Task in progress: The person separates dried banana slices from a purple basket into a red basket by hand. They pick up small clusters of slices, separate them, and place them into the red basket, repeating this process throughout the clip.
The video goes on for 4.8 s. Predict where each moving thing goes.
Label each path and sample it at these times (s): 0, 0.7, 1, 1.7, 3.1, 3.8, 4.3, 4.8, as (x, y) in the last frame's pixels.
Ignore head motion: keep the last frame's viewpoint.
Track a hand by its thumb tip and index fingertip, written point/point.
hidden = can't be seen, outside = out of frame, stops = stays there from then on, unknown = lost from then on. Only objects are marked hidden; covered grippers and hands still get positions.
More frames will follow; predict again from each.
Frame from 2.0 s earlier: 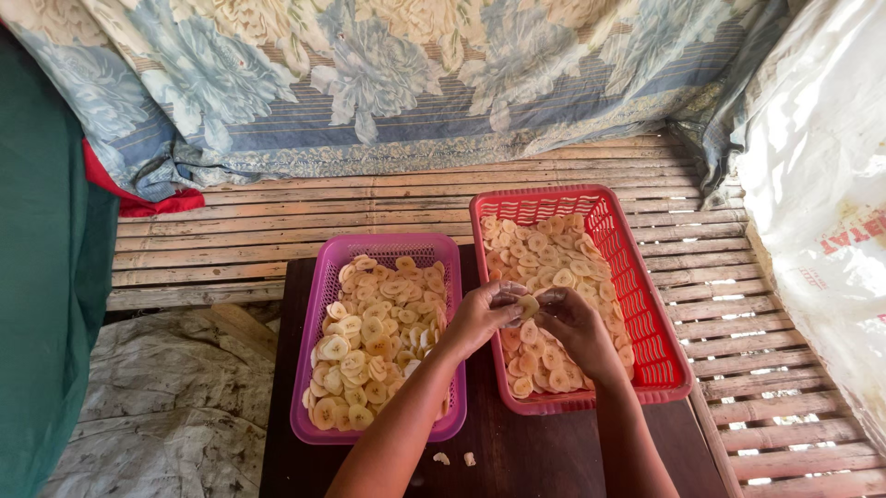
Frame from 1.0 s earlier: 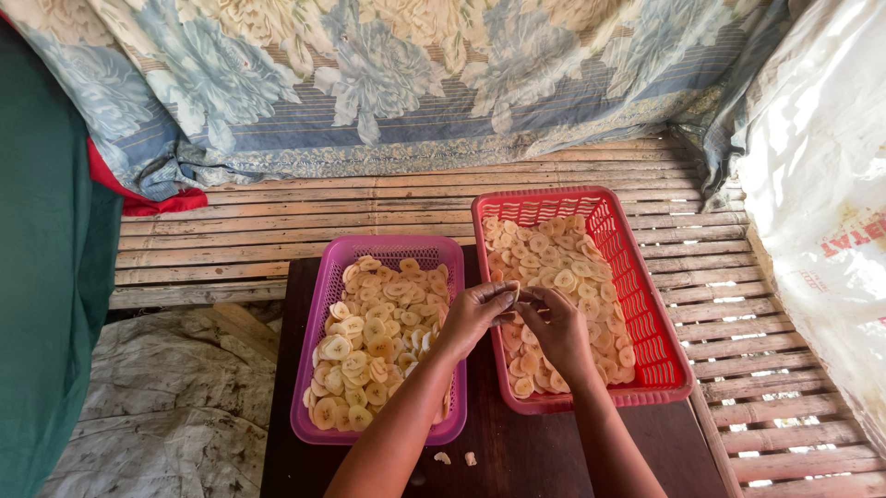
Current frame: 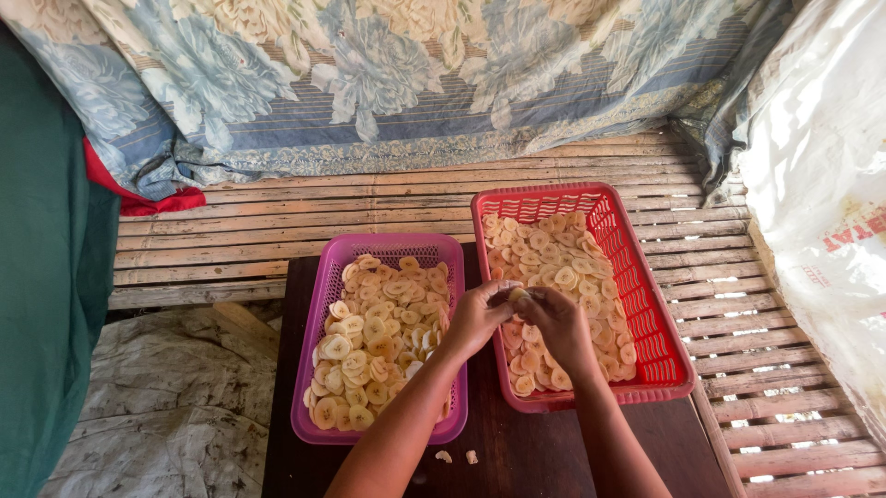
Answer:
cluster of banana slices: hidden hidden hidden (434, 306) (428, 293) (476, 279) (450, 273) (475, 285)
left hand: (518, 305)/(521, 292) (450, 312)/(444, 285) (433, 332)/(422, 301) (448, 331)/(437, 317) (427, 286)/(436, 292) (480, 277)/(481, 269) (436, 258)/(448, 255) (479, 282)/(479, 272)
right hand: (525, 303)/(522, 294) (618, 293)/(621, 289) (533, 286)/(533, 282) (507, 292)/(507, 288) (508, 292)/(507, 285) (491, 289)/(497, 273) (488, 309)/(478, 293) (493, 286)/(496, 276)

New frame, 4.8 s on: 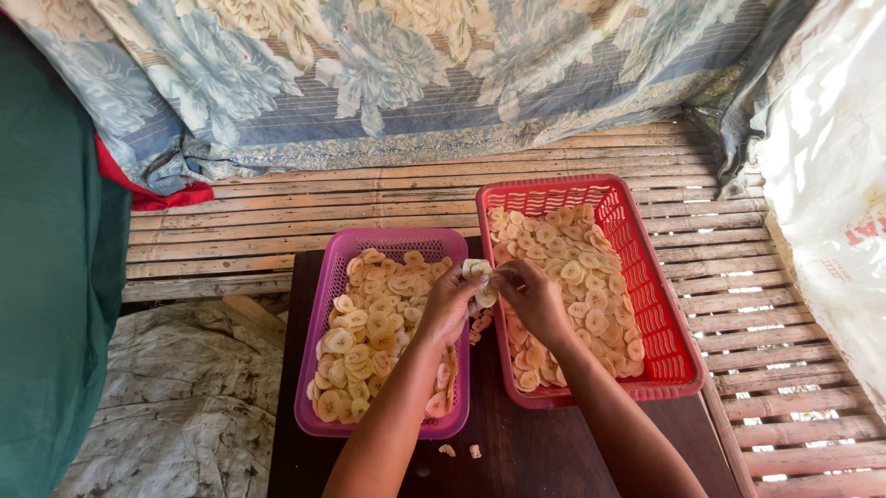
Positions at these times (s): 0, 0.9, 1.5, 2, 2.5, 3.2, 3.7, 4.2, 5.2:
cluster of banana slices: (479, 279) (480, 278) (480, 280) (481, 273) (479, 272) (489, 306) (466, 298) (466, 288) (495, 281)
banana slice: hidden hidden hidden (486, 265) (592, 262) hidden hidden hidden hidden
banana slice: hidden hidden hidden hidden (484, 265) (513, 286) hidden hidden hidden
left hand: (483, 277)/(483, 267) (479, 272)/(486, 275) (481, 276)/(482, 275) (477, 272)/(473, 275) (475, 267)/(480, 270) (503, 289)/(501, 288) (455, 259)/(475, 265) (453, 260)/(470, 257) (487, 281)/(492, 276)
right hand: (496, 281)/(499, 271) (514, 233)/(512, 217) (522, 237)/(508, 217) (489, 272)/(490, 265) (596, 264)/(591, 263) (518, 298)/(514, 294) (535, 303)/(553, 282) (469, 301)/(481, 292) (513, 280)/(504, 278)

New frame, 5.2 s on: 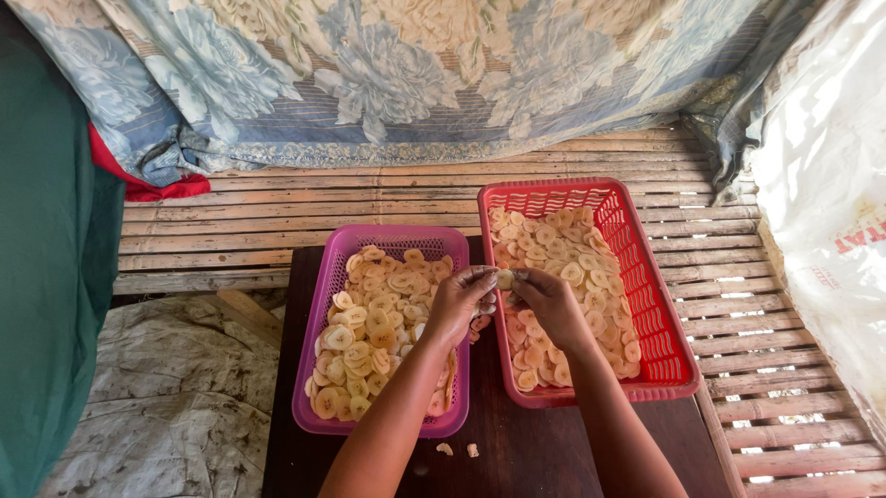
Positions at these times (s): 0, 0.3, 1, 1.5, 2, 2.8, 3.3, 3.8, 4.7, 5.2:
cluster of banana slices: (498, 282) (500, 288) (496, 309) (463, 294) (471, 279) (476, 264) (501, 276) (512, 286) (510, 289) (523, 298)
banana slice: (505, 279) (505, 287) (549, 293) hidden hidden hidden hidden hidden hidden hidden
banana slice: hidden hidden hidden hidden hidden hidden (504, 276) (514, 286) (602, 293) hidden
left hand: (490, 282)/(495, 277) (493, 283)/(499, 283) (503, 290)/(509, 291) (465, 284)/(466, 248) (469, 271)/(466, 254) (469, 268)/(474, 258) (490, 281)/(493, 263) (504, 293)/(511, 277) (505, 288)/(508, 281) (518, 301)/(521, 297)
right hand: (517, 282)/(507, 279) (509, 294)/(503, 273) (545, 301)/(539, 299) (601, 295)/(605, 297) (548, 232)/(551, 234) (524, 221)/(522, 220) (511, 275)/(508, 280) (527, 291)/(518, 291) (614, 293)/(613, 291) (565, 310)/(560, 290)

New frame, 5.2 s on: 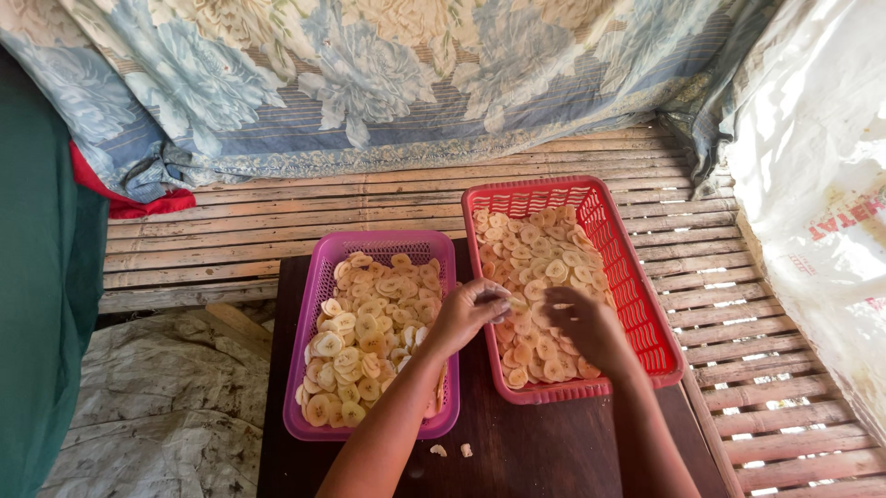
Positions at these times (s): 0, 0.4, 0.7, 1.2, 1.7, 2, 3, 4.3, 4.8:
cluster of banana slices: hidden hidden hidden (404, 288) (406, 275) (412, 279) (470, 282) (468, 280) (482, 289)
left hand: (505, 304)/(508, 299) (455, 276)/(460, 267) (413, 291)/(398, 268) (403, 285)/(392, 284) (417, 276)/(389, 265) (425, 281)/(401, 269) (469, 266)/(487, 269) (457, 266)/(476, 263) (471, 284)/(491, 271)
right hand: (551, 310)/(546, 291) (535, 348)/(538, 345) (531, 323)/(537, 326) (506, 289)/(506, 284) (504, 295)/(504, 291) (504, 294)/(507, 291) (490, 289)/(491, 272) (537, 278)/(535, 271) (521, 274)/(517, 262)

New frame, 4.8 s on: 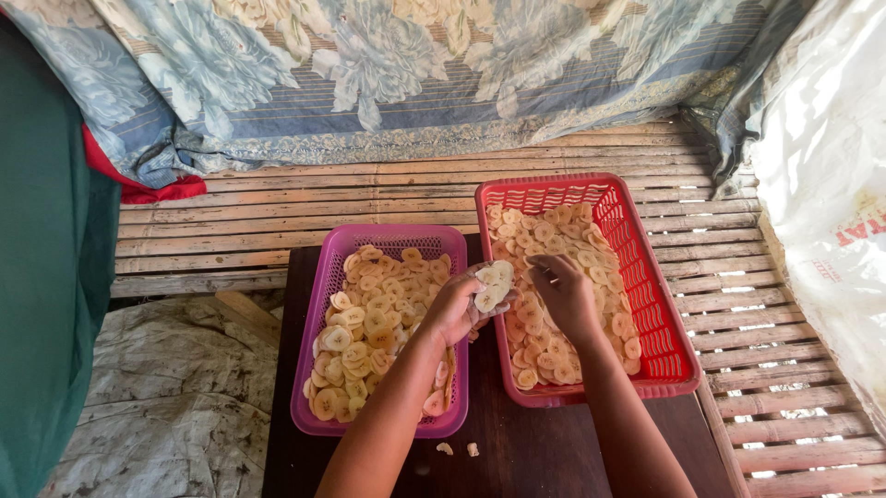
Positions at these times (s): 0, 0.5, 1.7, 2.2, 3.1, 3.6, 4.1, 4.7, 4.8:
cluster of banana slices: (491, 285) (492, 273) (494, 274) (484, 272) (476, 271) (478, 271) (489, 274) (497, 282) (495, 284)
banana slice: hidden (492, 283) (519, 285) hidden hidden hidden hidden hidden hidden
left hand: (481, 279)/(502, 267) (474, 263)/(495, 249) (477, 262)/(497, 251) (469, 259)/(489, 252) (461, 256)/(481, 256) (464, 256)/(484, 256) (469, 261)/(493, 254) (484, 264)/(506, 265) (494, 272)/(506, 264)
right hand: (533, 271)/(529, 259) (499, 300)/(504, 270) (516, 295)/(521, 279) (532, 291)/(533, 285) (528, 291)/(528, 293) (538, 368)/(534, 361) (526, 300)/(527, 297) (502, 274)/(505, 254) (506, 266)/(511, 252)

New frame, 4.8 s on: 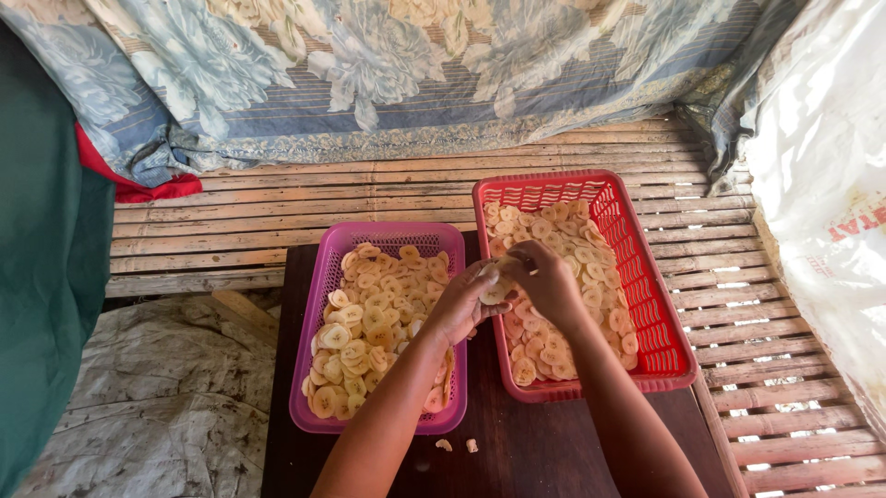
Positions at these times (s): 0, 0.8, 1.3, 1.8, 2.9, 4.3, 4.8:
cluster of banana slices: (494, 282) (505, 285) (502, 276) (498, 277) (499, 281) (483, 273) (460, 262)
left hand: (494, 271)/(505, 263) (489, 272)/(509, 266) (483, 270)/(502, 259) (481, 268)/(503, 258) (487, 267)/(507, 265) (488, 270)/(491, 259) (455, 251)/(465, 245)
right hand: (505, 265)/(510, 250) (526, 282)/(526, 273) (499, 305)/(510, 279) (542, 327)/(547, 321) (512, 288)/(515, 273) (505, 278)/(504, 278) (489, 303)/(490, 292)

